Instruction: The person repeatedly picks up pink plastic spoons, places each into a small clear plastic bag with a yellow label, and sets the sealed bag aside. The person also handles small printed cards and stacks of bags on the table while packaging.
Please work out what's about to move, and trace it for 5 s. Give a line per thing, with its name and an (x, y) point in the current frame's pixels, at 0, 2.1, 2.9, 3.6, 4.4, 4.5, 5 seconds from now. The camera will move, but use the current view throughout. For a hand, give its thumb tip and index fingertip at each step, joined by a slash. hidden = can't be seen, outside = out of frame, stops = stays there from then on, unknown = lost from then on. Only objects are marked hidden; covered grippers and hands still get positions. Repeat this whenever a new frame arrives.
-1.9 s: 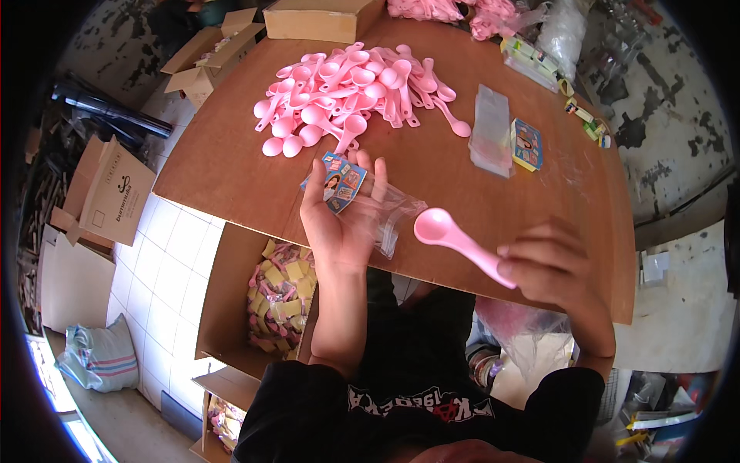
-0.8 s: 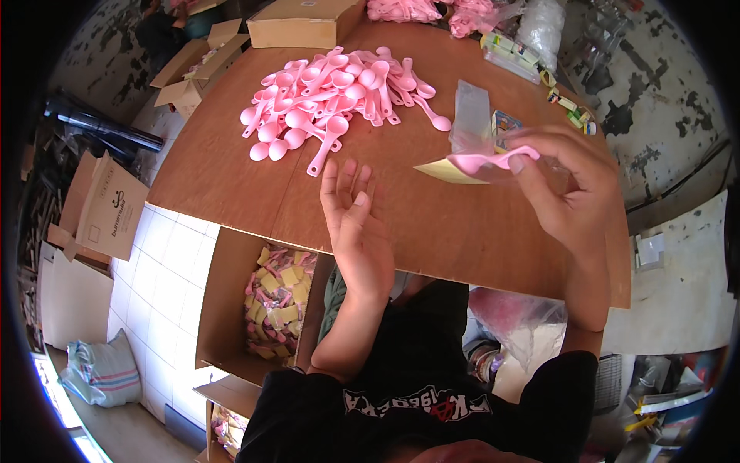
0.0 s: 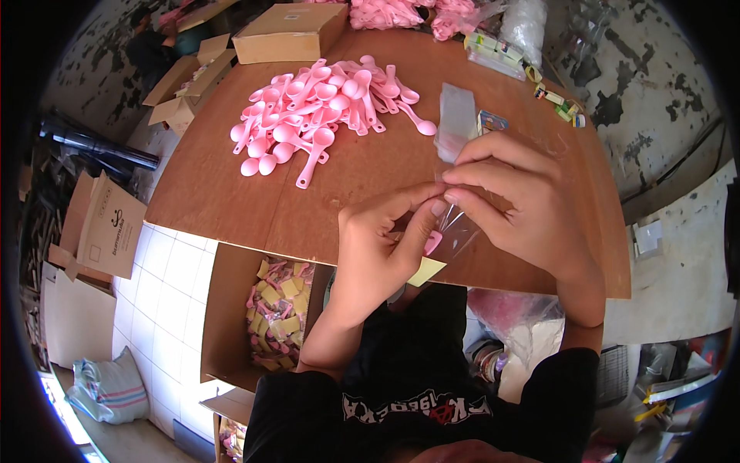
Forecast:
pink plastic spoon: (431, 243) (418, 200) (415, 198) (413, 198) hidden hidden hidden
clear plastic bag: (449, 236) (417, 189) (417, 203) (412, 204) hidden hidden hidden
printed card with yellow back: (424, 270) (415, 230) (416, 230) (409, 233) hidden hidden hidden
left hand: (435, 202)/(441, 189) (411, 185)/(405, 161) (395, 187)/(402, 177) (391, 194)/(398, 182) (274, 314)/(261, 284) (280, 311)/(265, 284) (402, 327)/(417, 304)
right hand: (466, 193)/(460, 175) (438, 188)/(429, 179) (444, 188)/(435, 181) (436, 206)/(431, 193) (461, 143)/(460, 140) (462, 143)/(462, 142) (467, 134)/(467, 135)

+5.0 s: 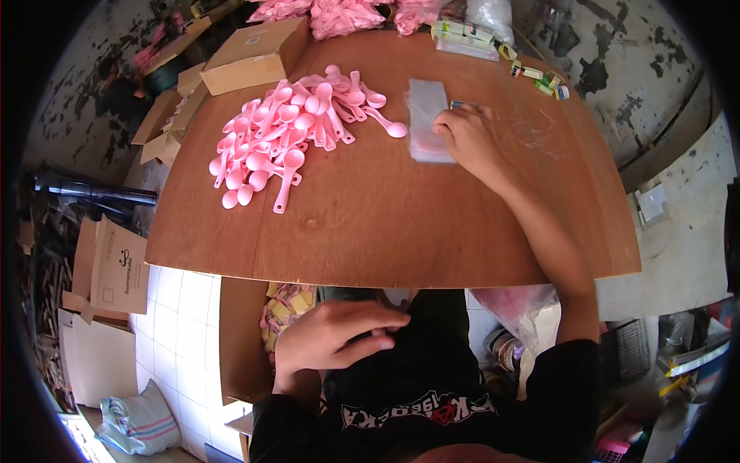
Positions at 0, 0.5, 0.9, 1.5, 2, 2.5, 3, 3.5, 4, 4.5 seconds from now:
clear plastic bag: (429, 123) (413, 129) (393, 217) (368, 219) (379, 248) (377, 242) (392, 252) (400, 281) (391, 153) (282, 257)
printed card with yellow back: hidden (474, 120) (474, 120) (469, 113) (395, 183) (398, 208) (396, 263) (396, 294) (362, 155) (243, 256)
left hand: (389, 338)/(401, 314) (382, 221)/(386, 186) (395, 219)/(388, 201) (354, 194)/(357, 190) (372, 221)/(377, 214) (388, 226)/(390, 221) (408, 236)/(407, 217) (427, 247)/(423, 213) (342, 240)/(368, 202) (234, 246)/(246, 219)
right hand: (441, 129)/(441, 130) (433, 158)/(438, 159) (471, 152)/(468, 142) (493, 125)/(492, 117) (438, 161)/(438, 152) (428, 186)/(429, 178) (425, 247)/(411, 230) (430, 269)/(428, 250) (436, 187)/(410, 167) (372, 167)/(365, 156)

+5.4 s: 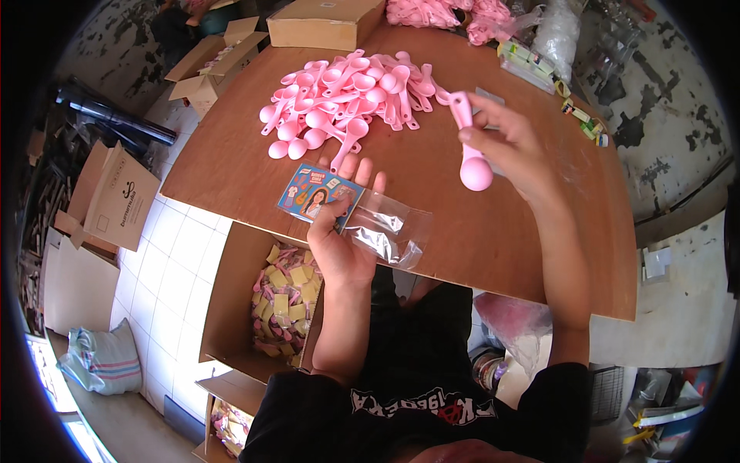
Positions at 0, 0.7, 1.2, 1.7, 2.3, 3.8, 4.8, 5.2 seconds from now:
pink plastic spoon: (469, 142) (461, 269) (439, 250) (437, 250) (451, 245) hidden (460, 222) (449, 218)
clear plastic bag: (361, 218) (379, 218) (402, 231) (405, 220) (429, 233) (470, 266) (466, 223) (456, 216)
printed card with yellow back: (319, 197) (344, 203) (370, 206) (377, 203) (395, 204) (445, 296) (460, 251) (454, 245)
left hand: (344, 197)/(329, 159) (354, 200)/(350, 175) (383, 199)/(388, 180) (400, 208)/(403, 183) (418, 209)/(425, 185) (458, 252)/(476, 226) (458, 204)/(461, 191) (448, 215)/(457, 193)
right hand: (459, 136)/(456, 102) (471, 277)/(534, 268) (459, 279)/(480, 284) (461, 283)/(470, 284) (461, 273)/(472, 266) (496, 225)/(495, 218) (517, 219)/(509, 184) (471, 208)/(465, 204)

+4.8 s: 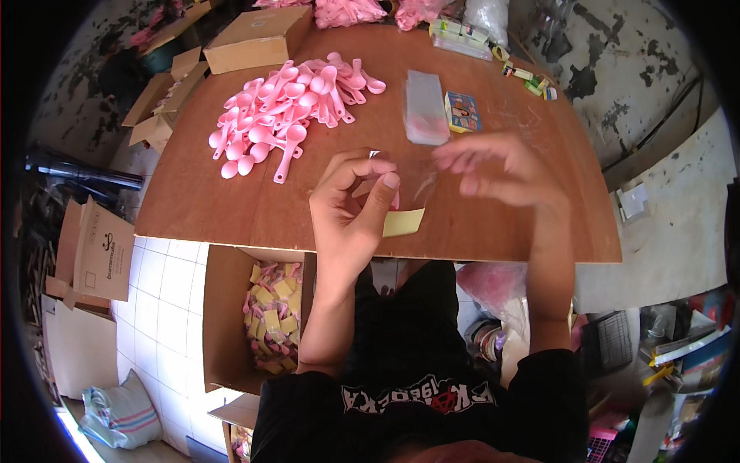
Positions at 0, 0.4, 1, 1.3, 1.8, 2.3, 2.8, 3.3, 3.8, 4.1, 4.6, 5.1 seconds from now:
pink plastic spoon: (393, 194) (384, 193) (374, 194) (372, 199) (370, 200) (340, 272) hidden hidden hidden hidden hidden hidden
clear plastic bag: (401, 194) (392, 190) (386, 197) (385, 206) (383, 208) (353, 276) hidden hidden hidden hidden hidden hidden
printed card with yellow back: (401, 222) (396, 219) (387, 232) (386, 239) (383, 238) (350, 290) hidden hidden hidden hidden hidden hidden
clear plastic bag: hidden hidden hidden hidden hidden hidden (419, 118) (406, 122) (400, 129) stops
clear plastic bag: hidden hidden hidden hidden hidden hidden hidden hidden (429, 110) (427, 127) (405, 161) (369, 158)
left hand: (390, 179)/(390, 166) (382, 191)/(388, 168) (364, 184)/(371, 170) (356, 190)/(366, 176) (346, 196)/(359, 189) (333, 288)/(332, 269) (323, 314)/(319, 290) (386, 210)/(392, 183) (411, 164)/(409, 136) (400, 155)/(402, 123) (395, 176)/(392, 164) (370, 169)/(362, 149)
right hand: (456, 182)/(443, 150) (405, 180)/(400, 178) (406, 178)/(400, 168) (407, 182)/(398, 174) (413, 194)/(398, 190) (423, 233)/(398, 185) (433, 131)/(432, 126) (425, 135)/(425, 133) (434, 114)/(433, 112) (445, 155)/(445, 153) (469, 130)/(463, 118) (485, 108)/(485, 102)

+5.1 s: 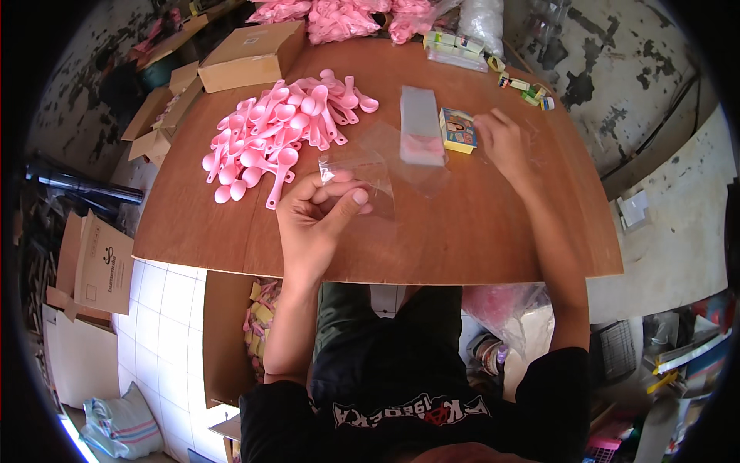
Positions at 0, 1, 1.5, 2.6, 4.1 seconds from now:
clear plastic bag: (358, 185) (387, 225) (394, 238) (344, 230) (299, 249)
printed card with yellow back: (460, 127) (386, 219) (379, 244) (324, 220) (269, 245)
left hand: (360, 196)/(351, 176) (400, 221)/(390, 190) (413, 237)/(406, 208) (317, 207)/(341, 180) (253, 233)/(260, 209)
right hand: (480, 124)/(480, 117) (426, 198)/(418, 188) (429, 247)/(411, 228) (389, 249)/(381, 235) (382, 158)/(374, 142)

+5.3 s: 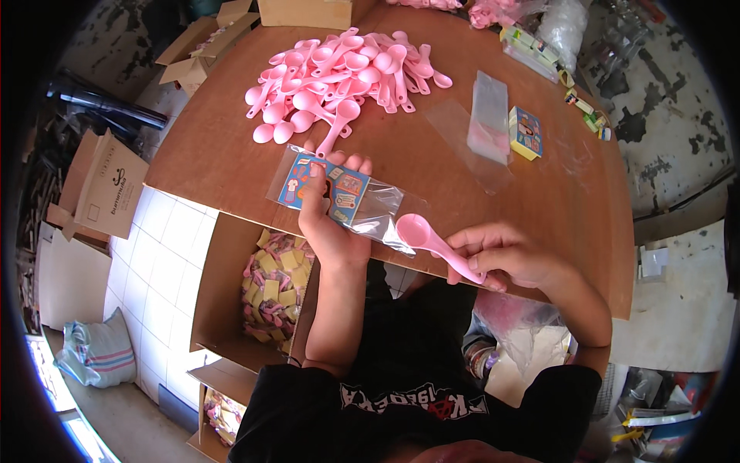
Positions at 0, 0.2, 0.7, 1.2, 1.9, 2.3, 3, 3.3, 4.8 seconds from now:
clear plastic bag: (347, 201) (365, 207) (377, 197) (390, 201) (496, 130) (467, 216) (469, 243) (481, 244) (456, 197)
printed card with yellow back: (324, 189) (342, 190) (354, 184) (360, 186) (482, 147) (448, 257) (449, 270) (450, 276) (456, 229)
pink plastic spoon: (437, 245) (421, 236) (421, 221) (417, 211) (487, 118) (442, 193) hidden hidden hidden
left hand: (312, 168)/(314, 144) (337, 171)/(332, 140) (381, 183)/(352, 142) (402, 192)/(371, 150) (401, 195)/(369, 148) (462, 187)/(466, 170) (451, 231)/(460, 216) (450, 234)/(469, 212) (439, 192)/(442, 175)
right hand: (470, 267)/(438, 254) (459, 260)/(426, 233) (456, 241)/(433, 195) (451, 231)/(441, 198) (533, 106)/(529, 109) (520, 124)/(513, 121) (498, 202)/(500, 201) (512, 198)/(524, 196) (496, 194)/(497, 164)

